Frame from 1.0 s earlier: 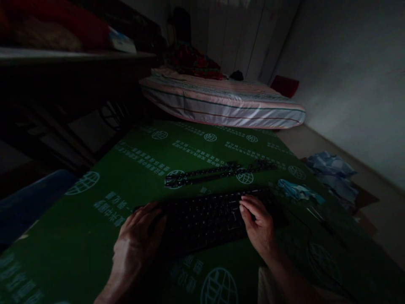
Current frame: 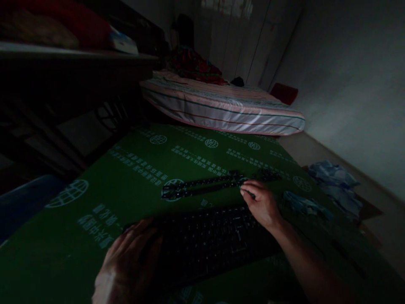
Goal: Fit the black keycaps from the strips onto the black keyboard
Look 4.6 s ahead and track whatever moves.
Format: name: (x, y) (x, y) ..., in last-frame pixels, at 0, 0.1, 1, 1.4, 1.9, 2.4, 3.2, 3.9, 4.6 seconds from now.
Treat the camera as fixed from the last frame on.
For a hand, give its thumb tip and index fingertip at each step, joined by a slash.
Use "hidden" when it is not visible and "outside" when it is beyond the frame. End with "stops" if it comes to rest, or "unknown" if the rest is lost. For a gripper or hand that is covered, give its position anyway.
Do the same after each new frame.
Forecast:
black keycap: (232, 172) (232, 172) (232, 172) (232, 172) (232, 193) (233, 237) (231, 240) stops
left hand: (158, 248)/(157, 230) (158, 249)/(158, 230) (156, 250)/(157, 231) (154, 253)/(156, 231) (162, 248)/(161, 232) (163, 242)/(162, 231) stops
right hand: (243, 190)/(238, 189) (240, 182)/(236, 182) (232, 174)/(230, 173) (232, 174)/(230, 174) (231, 198)/(230, 195) (234, 241)/(231, 239) (231, 242)/(230, 243) (234, 242)/(230, 244) (234, 245)/(226, 242)

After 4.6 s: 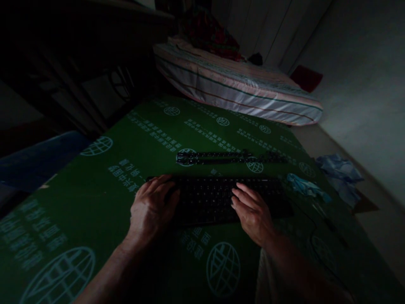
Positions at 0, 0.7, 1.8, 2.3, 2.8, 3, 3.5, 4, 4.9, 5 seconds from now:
left hand: (178, 192)/(176, 187) (179, 192)/(177, 186) (178, 191)/(176, 185) (176, 192)/(173, 185) (175, 193)/(173, 185) (175, 193)/(172, 185) (173, 198)/(171, 186) stops
right hand: (236, 205)/(229, 202) (234, 212)/(230, 200) (255, 197)/(250, 190) (258, 195)/(253, 189) (257, 177)/(252, 174) (252, 162)/(247, 161) (244, 154)/(242, 153) (244, 150)/(241, 152) stops

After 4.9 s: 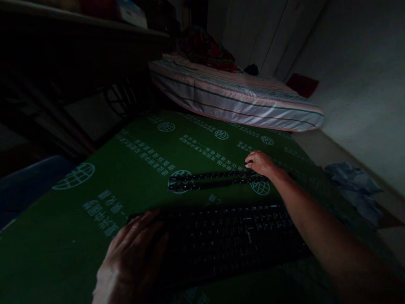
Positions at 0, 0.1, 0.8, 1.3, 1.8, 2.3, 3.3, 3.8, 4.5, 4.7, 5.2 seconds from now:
black keycap: (248, 163) (248, 163) (251, 210) (248, 242) (249, 243) (250, 245) (248, 248) hidden hidden hidden hidden
left hand: (164, 244)/(164, 223) (164, 243)/(163, 223) (170, 238)/(167, 224) (169, 236)/(168, 222) (169, 236)/(169, 223) (169, 236)/(169, 224) (170, 237)/(170, 225) (169, 236)/(170, 224) (171, 236)/(170, 223) (169, 235)/(169, 222) (167, 231)/(166, 217)
right hand: (247, 165)/(245, 164) (247, 166)/(245, 165) (250, 210)/(248, 210) (250, 239)/(248, 242) (250, 240)/(247, 242) (251, 241)/(247, 242) (252, 244)/(245, 245) (251, 252)/(242, 242) (253, 253)/(248, 240) (252, 250)/(249, 238) (292, 248)/(283, 237)

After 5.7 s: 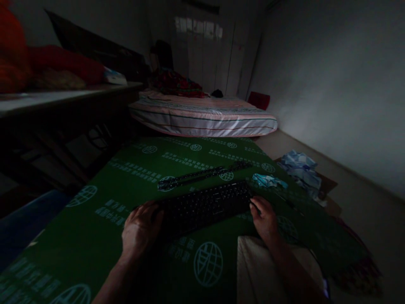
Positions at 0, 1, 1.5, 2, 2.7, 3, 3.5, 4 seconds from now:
left hand: (160, 212)/(158, 208) (159, 211)/(158, 208) (158, 211)/(157, 208) (158, 211)/(155, 208) (200, 227)/(203, 216) (223, 217)/(224, 198) (227, 214)/(229, 200) (221, 214)/(223, 200)
right hand: (252, 205)/(249, 201) (248, 206)/(250, 196) (247, 206)/(248, 197) (247, 206)/(249, 197) (248, 206)/(250, 197) (248, 205)/(250, 197) (248, 206)/(250, 198) (244, 208)/(246, 199)

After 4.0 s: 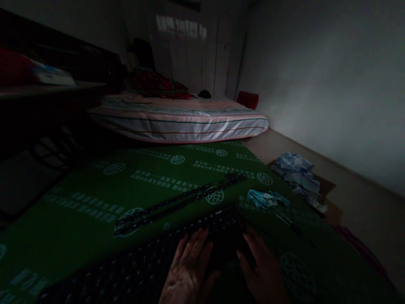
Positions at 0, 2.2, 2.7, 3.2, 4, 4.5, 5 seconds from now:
black keycap: hidden (226, 170) (224, 173) (224, 175) (227, 237) stops
right hand: (242, 251)/(243, 235) (227, 170)/(223, 170) (224, 177)/(221, 174) (223, 182)/(220, 179) (230, 237)/(226, 240) (232, 238)/(224, 237) (232, 239)/(225, 236)

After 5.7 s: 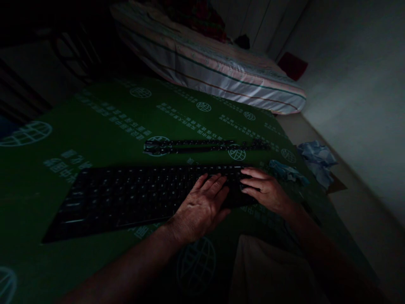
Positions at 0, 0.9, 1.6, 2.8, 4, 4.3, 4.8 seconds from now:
left hand: (228, 210)/(229, 191) (228, 210)/(229, 190) (228, 209)/(229, 190) (227, 208)/(228, 190) (219, 205)/(227, 189) stops
right hand: (244, 188)/(238, 185) (245, 189)/(238, 187) (239, 198)/(238, 186) (247, 194)/(246, 182) (253, 143)/(251, 141) (252, 141)/(249, 140) (255, 139)/(250, 138)

